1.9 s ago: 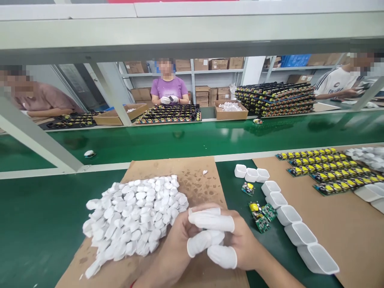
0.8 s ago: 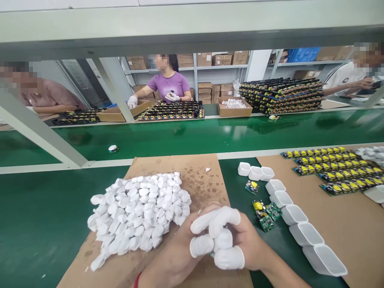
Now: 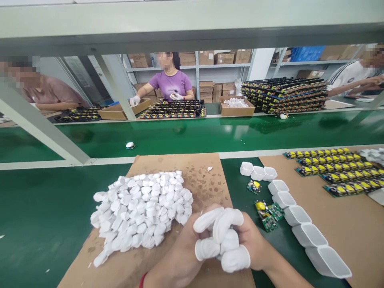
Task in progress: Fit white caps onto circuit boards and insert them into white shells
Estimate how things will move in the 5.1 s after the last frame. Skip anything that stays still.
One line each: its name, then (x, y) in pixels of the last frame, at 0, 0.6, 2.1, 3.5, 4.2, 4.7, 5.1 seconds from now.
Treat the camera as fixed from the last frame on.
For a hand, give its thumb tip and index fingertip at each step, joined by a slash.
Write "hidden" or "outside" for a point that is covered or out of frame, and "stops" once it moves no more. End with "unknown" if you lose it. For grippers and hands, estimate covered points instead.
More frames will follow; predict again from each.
circuit board with white cap: (229, 241) (231, 244) (225, 251) (223, 246) (226, 247) (228, 265) (231, 265)
left hand: (230, 243)/(220, 238) (234, 237)/(210, 234) (230, 261)/(240, 234) (224, 265)/(212, 225) (225, 274)/(219, 223) outside/(236, 269) outside/(241, 255)
right hand: (222, 284)/(219, 252) outside/(227, 264) unknown

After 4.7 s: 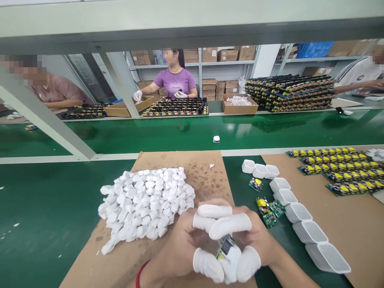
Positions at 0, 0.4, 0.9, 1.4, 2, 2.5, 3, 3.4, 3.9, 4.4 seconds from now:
circuit board with white cap: (229, 254) (232, 253) (232, 249) hidden (216, 142) (216, 144) (370, 133) stops
white plastic shell: (248, 166) (248, 166) (248, 166) (248, 166) (248, 166) (248, 166) (236, 172) (234, 162) stops
green circuit board with yellow transformer: (256, 184) (256, 184) (256, 184) (256, 184) (256, 184) (256, 184) (256, 184) (256, 184) (250, 187) (222, 179)
left hand: outside/(236, 257) (240, 278)/(241, 244) (240, 278)/(235, 232) (217, 203)/(224, 212) (235, 232)/(238, 225) (235, 230)/(239, 225) (221, 216)/(230, 205) (221, 221)/(232, 216) (223, 222)/(233, 215) (223, 220)/(232, 221)
right hand: outside/(214, 233) outside/(216, 232) outside/(216, 247) (215, 223)/(209, 204) (217, 139)/(217, 138) (219, 150)/(221, 147) (242, 175)/(239, 172) (235, 167)/(236, 160) (255, 188)/(247, 184) (226, 179)/(223, 167)

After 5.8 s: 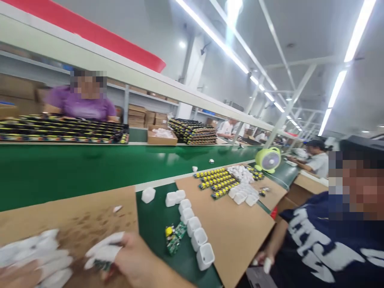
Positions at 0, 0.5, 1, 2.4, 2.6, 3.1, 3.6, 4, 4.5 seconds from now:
green circuit board with yellow transformer: (103, 263) (104, 265) (105, 267) (95, 283) (102, 273) (102, 269) (82, 257) (85, 261) (88, 267)
soft white cap: hidden hidden hidden hidden outside outside (106, 257) (93, 267) (106, 258)

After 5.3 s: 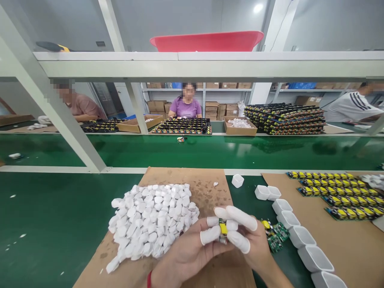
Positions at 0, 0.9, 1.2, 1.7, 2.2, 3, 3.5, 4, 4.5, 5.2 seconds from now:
green circuit board with yellow transformer: (223, 230) (223, 235) (221, 234) (224, 240) (225, 236) (223, 240) (227, 248) (226, 244) (222, 239) (225, 241)
soft white cap: (232, 226) (231, 233) (230, 233) (233, 241) (233, 235) (231, 240) (235, 242) (236, 246) (231, 238) (234, 240)
left hand: (225, 229)/(232, 222) (223, 232)/(230, 231) (228, 237)/(228, 229) (233, 250)/(231, 223) (233, 243)/(231, 222) (229, 244)/(233, 225) (236, 252)/(231, 237) (229, 253)/(229, 242) (229, 245)/(227, 239) (236, 248)/(236, 225)
right hand: (229, 234)/(227, 211) (235, 244)/(227, 219) (240, 236)/(225, 223) (233, 242)/(217, 225) (240, 239)/(224, 224) (228, 253)/(226, 233) (237, 250)/(228, 233) (246, 253)/(230, 230) (248, 267)/(232, 227) (239, 257)/(228, 230)

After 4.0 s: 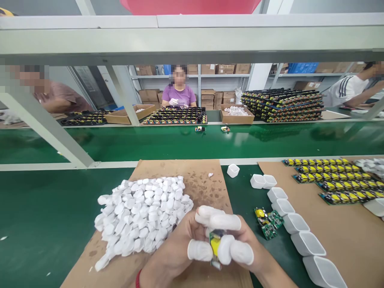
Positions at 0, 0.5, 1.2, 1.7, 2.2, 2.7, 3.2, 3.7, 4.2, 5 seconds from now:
green circuit board with yellow transformer: (215, 246) (211, 240) (214, 242) (212, 242) (209, 216) (215, 222) (216, 227) (214, 223) (214, 224) (214, 236)
soft white cap: (226, 249) (221, 240) (224, 241) (223, 242) (218, 218) (223, 220) (224, 224) (224, 221) (221, 230) (222, 239)
left hand: (218, 257)/(220, 239) (219, 246)/(218, 236) (226, 251)/(227, 221) (224, 248)/(218, 246) (219, 229)/(214, 206) (224, 238)/(209, 211) (226, 246)/(208, 215) (227, 242)/(210, 214) (218, 227)/(220, 206) (234, 246)/(231, 231)
right hand: (237, 257)/(220, 231) (240, 272)/(222, 227) (230, 260)/(218, 230) (226, 264)/(213, 227) (241, 228)/(218, 194) (221, 228)/(214, 203) (231, 232)/(213, 207) (217, 233)/(213, 209) (235, 234)/(225, 220) (228, 241)/(225, 236)

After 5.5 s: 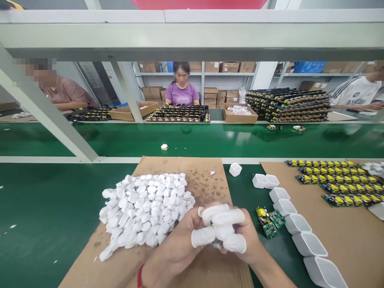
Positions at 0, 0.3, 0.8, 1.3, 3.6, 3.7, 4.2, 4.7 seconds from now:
green circuit board with yellow transformer: (215, 234) (214, 233) (205, 198) (220, 162) (279, 157) stops
soft white cap: (224, 231) (222, 224) (211, 198) (221, 157) (281, 155) stops
green circuit board with yellow transformer: (262, 214) (262, 214) (262, 214) hidden (261, 213) (256, 212) (240, 208) (232, 243)
left hand: (225, 233)/(226, 233) (221, 223)/(225, 224) (214, 206)/(204, 186) (219, 213)/(216, 192) (223, 222)/(231, 230) (224, 224)/(231, 231) (223, 206)/(228, 203) (233, 228)/(237, 238)
right hand: (224, 247)/(216, 222) (219, 241)/(209, 219) (208, 211)/(208, 184) (222, 157)/(223, 154) (258, 216)/(253, 211) (260, 218)/(253, 209) (238, 217)/(223, 209) (192, 203)/(189, 198)

